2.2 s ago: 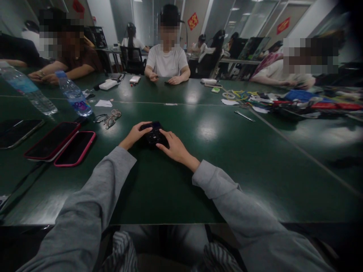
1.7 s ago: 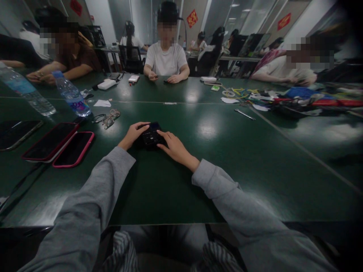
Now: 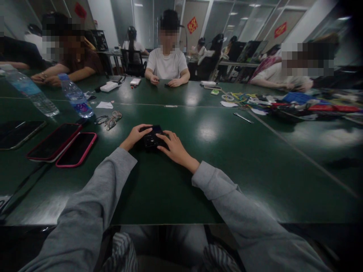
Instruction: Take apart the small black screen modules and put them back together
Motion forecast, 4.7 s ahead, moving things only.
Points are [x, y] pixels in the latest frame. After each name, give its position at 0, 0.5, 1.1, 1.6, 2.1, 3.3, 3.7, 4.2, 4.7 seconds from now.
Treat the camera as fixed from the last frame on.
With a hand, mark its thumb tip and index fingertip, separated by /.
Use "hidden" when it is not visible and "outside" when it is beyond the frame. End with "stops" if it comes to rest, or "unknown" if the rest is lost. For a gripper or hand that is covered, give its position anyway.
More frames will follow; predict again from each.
black module casing: [148, 139] [148, 139] [148, 138] [148, 138] [147, 137] [146, 133] [146, 133] [147, 132] [143, 129]
left hand: [152, 129]/[152, 126] [151, 128]/[152, 126] [151, 128]/[152, 127] [149, 127]/[150, 125] [149, 126]/[148, 122] [150, 127]/[147, 122] [148, 126]/[144, 119] [148, 129]/[146, 120] [141, 123]/[140, 119]

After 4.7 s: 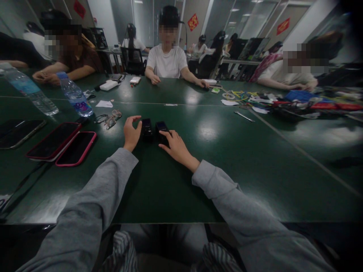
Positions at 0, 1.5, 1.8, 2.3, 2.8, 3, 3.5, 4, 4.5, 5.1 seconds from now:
left hand: [141, 121]/[140, 117] [158, 128]/[155, 122] [158, 127]/[156, 124] [160, 128]/[157, 123] [160, 128]/[157, 122] [159, 127]/[156, 121] [154, 124]/[154, 121] [158, 128]/[154, 121] [160, 130]/[156, 119] [164, 131]/[161, 124]
right hand: [161, 144]/[161, 131] [167, 144]/[162, 137] [168, 144]/[163, 136] [168, 144]/[164, 134] [167, 144]/[165, 132] [167, 144]/[165, 132] [166, 144]/[165, 132] [165, 144]/[164, 132] [167, 135]/[170, 128] [171, 133]/[174, 128]

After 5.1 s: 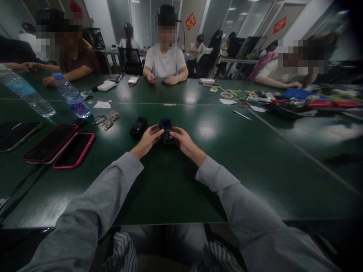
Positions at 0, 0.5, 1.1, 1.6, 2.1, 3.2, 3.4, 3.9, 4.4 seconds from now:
black module casing: [167, 131] [166, 131] [165, 131] [168, 130] [184, 117] [190, 125] [194, 126] stops
green circuit board with screen: hidden hidden hidden hidden [161, 131] [161, 130] [162, 130] [173, 126] [177, 125]
left hand: [162, 131]/[159, 125] [165, 133]/[160, 127] [163, 130]/[160, 127] [159, 130]/[160, 129] [160, 134]/[158, 127] [158, 132]/[157, 127] [158, 132]/[157, 127] [160, 133]/[162, 124] [144, 125]/[142, 120]
right hand: [170, 133]/[173, 128] [170, 133]/[173, 128] [163, 142]/[169, 125] [166, 139]/[174, 124] [180, 126]/[194, 112] [183, 126]/[188, 115] [156, 143]/[165, 123] [173, 132]/[174, 121] [174, 130]/[176, 121]

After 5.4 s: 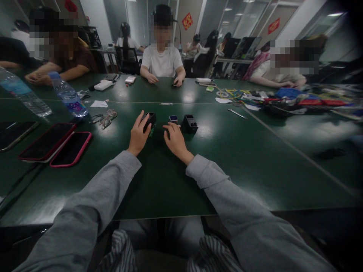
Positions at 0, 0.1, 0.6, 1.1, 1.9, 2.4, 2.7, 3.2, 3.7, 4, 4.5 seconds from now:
black module casing: [149, 122] [149, 121] [139, 110] [137, 121] [136, 122] [136, 122] [136, 122] [137, 122] [141, 124] stops
black module casing: [190, 124] [190, 124] [190, 124] [190, 124] [190, 124] [190, 124] [190, 124] [189, 123] [183, 124] stops
green circuit board with screen: [151, 132] [151, 132] [151, 132] [151, 132] [153, 125] stops
left hand: [151, 125]/[150, 114] [152, 125]/[151, 115] [144, 123]/[148, 115] [139, 128]/[142, 123] [154, 135]/[156, 126] [154, 135]/[157, 126] [154, 135]/[157, 126] [141, 127]/[142, 119] [144, 130]/[146, 123] [140, 125]/[143, 120] [130, 120]/[131, 117]
right hand: [167, 132]/[163, 127] [166, 132]/[162, 127] [166, 133]/[162, 128] [166, 133]/[162, 128] [170, 133]/[169, 122] [167, 135]/[164, 126] [168, 136]/[165, 126] [187, 125]/[193, 116] [183, 129]/[184, 119] [182, 128]/[186, 119] [189, 123]/[188, 118]

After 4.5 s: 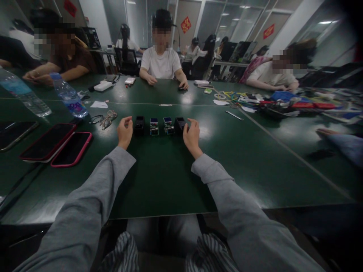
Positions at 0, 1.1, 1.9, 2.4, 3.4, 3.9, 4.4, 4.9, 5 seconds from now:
black module casing: [180, 126] [179, 125] [179, 124] [183, 122] [188, 124] [224, 149] [247, 151] [278, 155] [278, 155]
left hand: [130, 121]/[131, 118] [140, 125]/[138, 118] [133, 119]/[130, 127] stops
right hand: [187, 124]/[187, 119] [178, 129]/[180, 121] [178, 130]/[182, 121] [187, 124]/[188, 121] [190, 122]/[193, 120] [227, 153]/[230, 144] unknown

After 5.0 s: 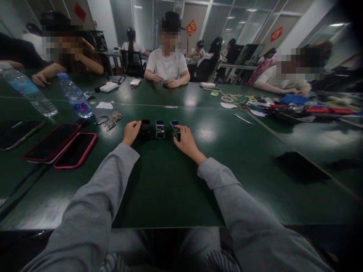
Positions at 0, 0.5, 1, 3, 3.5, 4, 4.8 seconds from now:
black module casing: [301, 166] [301, 166] [301, 166] [301, 166] [288, 165] [280, 165] [151, 157]
green circuit board with screen: [176, 130] [177, 129] [176, 132] hidden hidden [286, 160] [150, 154]
right hand: [175, 137]/[175, 126] [178, 133]/[178, 125] [182, 128]/[180, 126] unknown

